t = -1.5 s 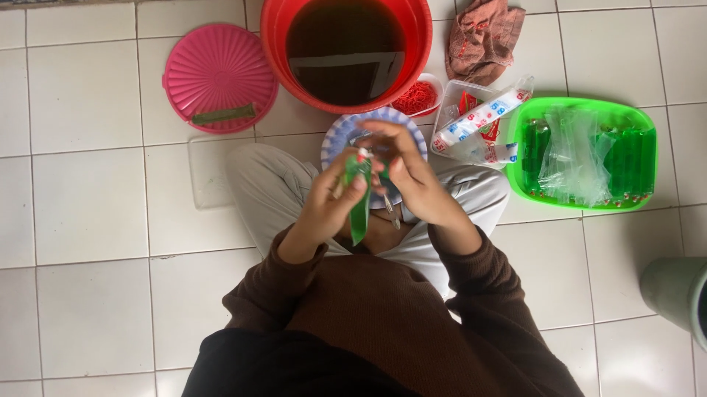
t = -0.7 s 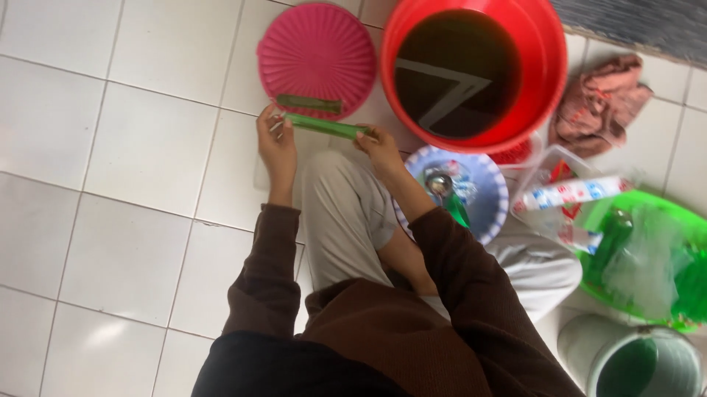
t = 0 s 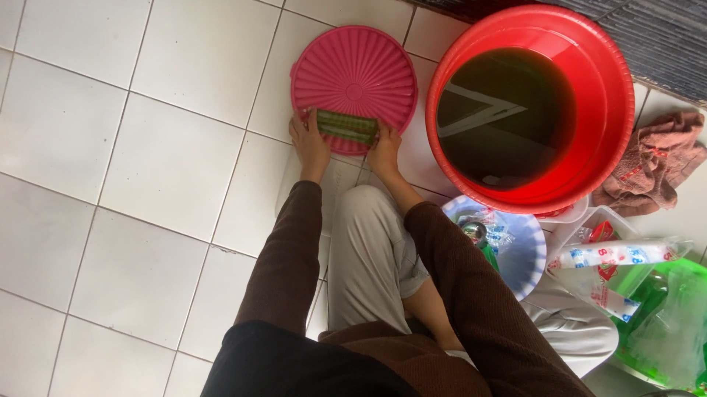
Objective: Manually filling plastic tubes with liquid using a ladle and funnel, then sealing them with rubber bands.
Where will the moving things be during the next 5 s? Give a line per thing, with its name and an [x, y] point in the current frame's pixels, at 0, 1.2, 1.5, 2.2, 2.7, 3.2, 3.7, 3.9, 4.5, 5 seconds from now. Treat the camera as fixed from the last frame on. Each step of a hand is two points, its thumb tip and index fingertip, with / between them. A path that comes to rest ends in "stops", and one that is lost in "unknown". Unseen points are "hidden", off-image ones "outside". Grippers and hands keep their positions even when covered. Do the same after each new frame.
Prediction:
green plastic funnel: [488, 256] [488, 256] [488, 256] [488, 256] [488, 256] [488, 256] [480, 251] [471, 251] [610, 336] [608, 360]
clear plastic tube sleeve: hidden hidden hidden hidden [588, 260] [610, 258] [524, 248] [523, 274] [542, 337] [537, 355]
left hand: [319, 136]/[314, 106] [498, 251]/[501, 241] [537, 270]/[545, 262] [564, 271]/[571, 267] [596, 259]/[586, 261] [617, 233]/[615, 225] [530, 252]/[527, 246] [527, 271]/[524, 271] [547, 337]/[549, 335] [539, 360]/[544, 352]
right hand: [375, 142]/[378, 119] [525, 265]/[524, 255] [574, 281]/[574, 271] [575, 265]/[583, 268] [572, 282]/[579, 285] [571, 282]/[580, 284] [472, 264]/[486, 255] [479, 258]/[486, 255] outside outside

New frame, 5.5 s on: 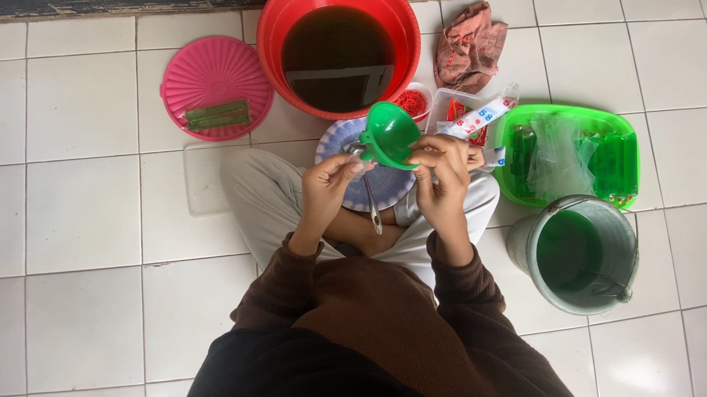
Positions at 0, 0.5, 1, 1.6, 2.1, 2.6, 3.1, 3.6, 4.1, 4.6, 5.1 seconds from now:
green plastic funnel: [390, 137] [383, 146] [370, 158] [358, 131] [358, 117] [352, 123] [360, 137] [345, 116] [345, 125] [340, 99] [341, 87]
metal ladle: [369, 190] [369, 190] [369, 190] [369, 190] [368, 200] [415, 146] [405, 45] [391, 64] [381, 79] [381, 95] [389, 90]
left hand: [363, 164]/[366, 160] [367, 170]/[367, 157] [367, 161]/[337, 119] [357, 140]/[339, 117] [356, 126]/[340, 103] [349, 135]/[332, 108] [352, 154]/[344, 123] [345, 132]/[328, 95] [349, 143]/[322, 101] [346, 113]/[291, 87] [341, 106]/[285, 65]
right hand: [410, 163]/[407, 161] [406, 167]/[400, 168] [399, 168]/[385, 170] [415, 149]/[416, 139] [362, 196]/[375, 196] [426, 167]/[426, 156] [424, 70]/[420, 56] [400, 68]/[406, 69] [392, 76]/[393, 78] [395, 89]/[399, 89] [416, 95]/[414, 94]

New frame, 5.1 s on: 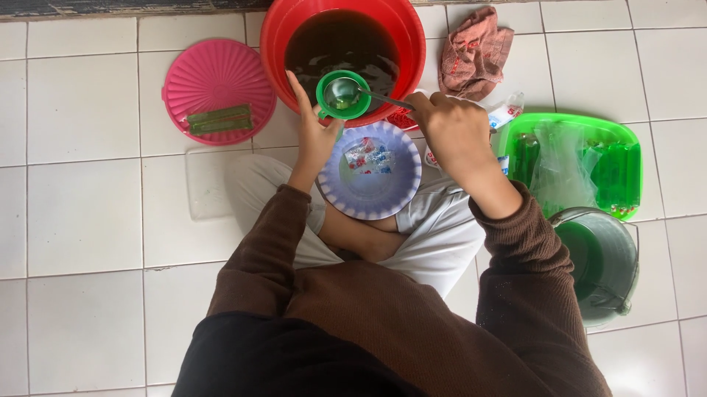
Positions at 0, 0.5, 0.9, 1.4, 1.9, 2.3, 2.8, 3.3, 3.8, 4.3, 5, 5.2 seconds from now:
green plastic funnel: [344, 96] [342, 91] [349, 97] [358, 108] [350, 114] [347, 119] [353, 120] [363, 111] [364, 112] [369, 123] [374, 127] [375, 128]
metal ladle: [392, 101] [397, 47] [406, 38] [396, 50] [392, 48] [393, 50] [401, 117] [432, 177] hidden [465, 172] [479, 166] [480, 170]
clear plastic tube sleeve: hidden [340, 130] hidden hidden hidden hidden [348, 158] [351, 165] [357, 160] [359, 158] [361, 162] [361, 163]
left hand: [343, 114]/[288, 74] [345, 106]/[288, 65] [352, 110]/[302, 64] [360, 118]/[320, 75] [351, 123]/[307, 85] [349, 135]/[306, 96] [354, 141]/[312, 100] [359, 132]/[312, 77] [364, 135]/[314, 80] [359, 138]/[313, 87] [369, 138]/[319, 87] [369, 137]/[319, 86]
right hand: [419, 107]/[418, 106] [419, 92]/[425, 86] [423, 98]/[422, 76] [414, 85]/[415, 85] [407, 76]/[416, 78] [417, 77]/[423, 78] [430, 119]/[435, 117] [440, 131]/[445, 106] [482, 170]/[462, 114] [455, 148]/[433, 131] [463, 163]/[453, 146] [463, 169]/[455, 150]

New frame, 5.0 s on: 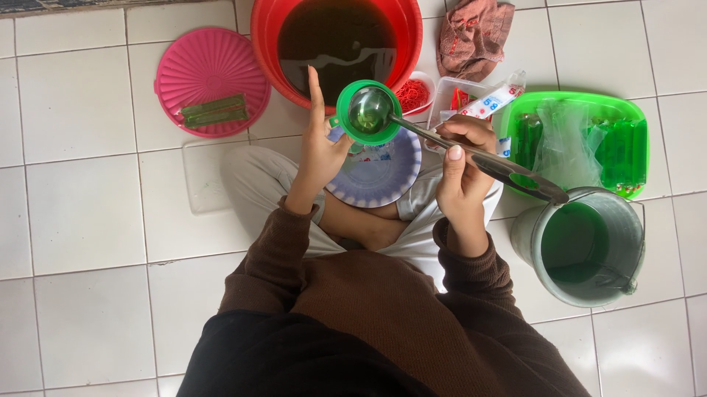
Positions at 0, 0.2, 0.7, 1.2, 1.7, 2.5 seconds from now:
green plastic funnel: [368, 112] [369, 113] [364, 111] [357, 100] [340, 102] [328, 98]
metal ladle: [445, 143] [446, 146] [432, 160] [461, 135] [402, 69] [411, 68]
left hand: [363, 124]/[309, 73] [363, 123]/[308, 72] [362, 127]/[304, 72] [352, 119]/[297, 67] [344, 110]/[313, 70] [331, 106]/[302, 83]
right hand: [458, 146]/[448, 129] [458, 152]/[450, 133] [441, 175]/[429, 149] [451, 170]/[450, 170] [398, 67]/[397, 69] [414, 61]/[424, 62]

